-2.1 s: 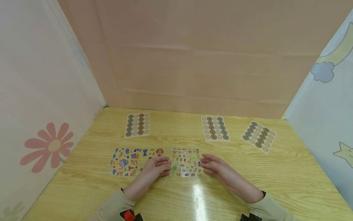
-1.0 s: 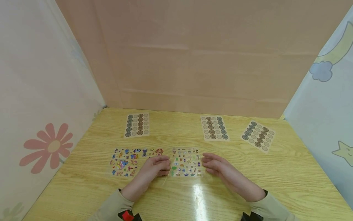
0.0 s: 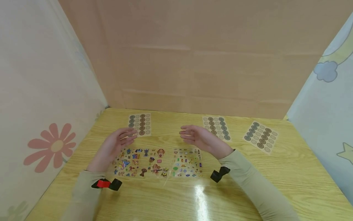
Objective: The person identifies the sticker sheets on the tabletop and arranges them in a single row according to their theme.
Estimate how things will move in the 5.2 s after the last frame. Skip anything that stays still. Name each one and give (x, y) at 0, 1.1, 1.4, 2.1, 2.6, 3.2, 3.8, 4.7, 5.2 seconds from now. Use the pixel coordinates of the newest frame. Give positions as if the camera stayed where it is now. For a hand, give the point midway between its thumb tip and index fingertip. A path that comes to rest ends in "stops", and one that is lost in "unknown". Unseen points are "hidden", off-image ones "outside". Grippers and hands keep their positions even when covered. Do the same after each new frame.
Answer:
kraft sheet of round stickers: (140, 125) (140, 125) (140, 125) (140, 125) (140, 125) (140, 125) (143, 125) (155, 121) (163, 124)
left hand: (131, 129) (121, 123) (121, 123) (125, 124) (123, 123) (125, 124) (130, 127) (140, 129) unknown
right hand: (186, 129) (164, 126) (162, 125) (156, 126) (156, 126) (156, 126) (153, 129) (162, 124) (177, 130)

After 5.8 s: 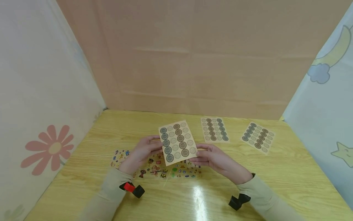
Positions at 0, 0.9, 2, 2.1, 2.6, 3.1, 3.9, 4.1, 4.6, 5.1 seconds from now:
kraft sheet of round stickers: (178, 142) (208, 158) (226, 170) (224, 169) (222, 166) (221, 164) (217, 162) stops
left hand: (165, 142) (195, 153) (211, 167) (211, 166) (209, 163) (203, 156) (200, 154) stops
right hand: (196, 152) (224, 159) (242, 168) (243, 167) (243, 162) (243, 157) (241, 152) stops

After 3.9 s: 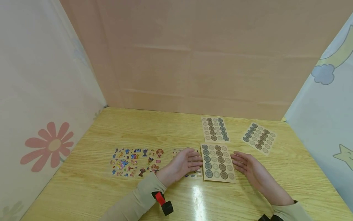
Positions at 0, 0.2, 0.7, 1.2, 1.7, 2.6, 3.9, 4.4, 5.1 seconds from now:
left hand: (200, 154) (200, 154) (201, 154) (201, 154) (200, 154) (200, 136) (201, 123) (203, 124) (203, 125)
right hand: (242, 153) (241, 153) (243, 154) (242, 154) (243, 155) (244, 140) (239, 127) stops

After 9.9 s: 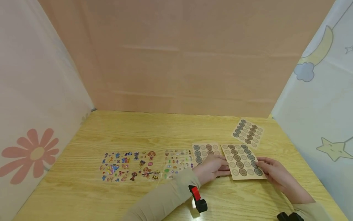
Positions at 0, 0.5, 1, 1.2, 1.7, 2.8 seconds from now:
left hand: (233, 163) (233, 164) (233, 162) (232, 161) (231, 160) (227, 124)
right hand: (258, 162) (260, 160) (262, 160) (262, 161) (262, 162) (269, 139)

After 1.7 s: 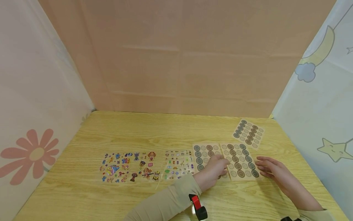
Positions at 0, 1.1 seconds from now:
left hand: (232, 161) (228, 125)
right hand: (262, 162) (270, 140)

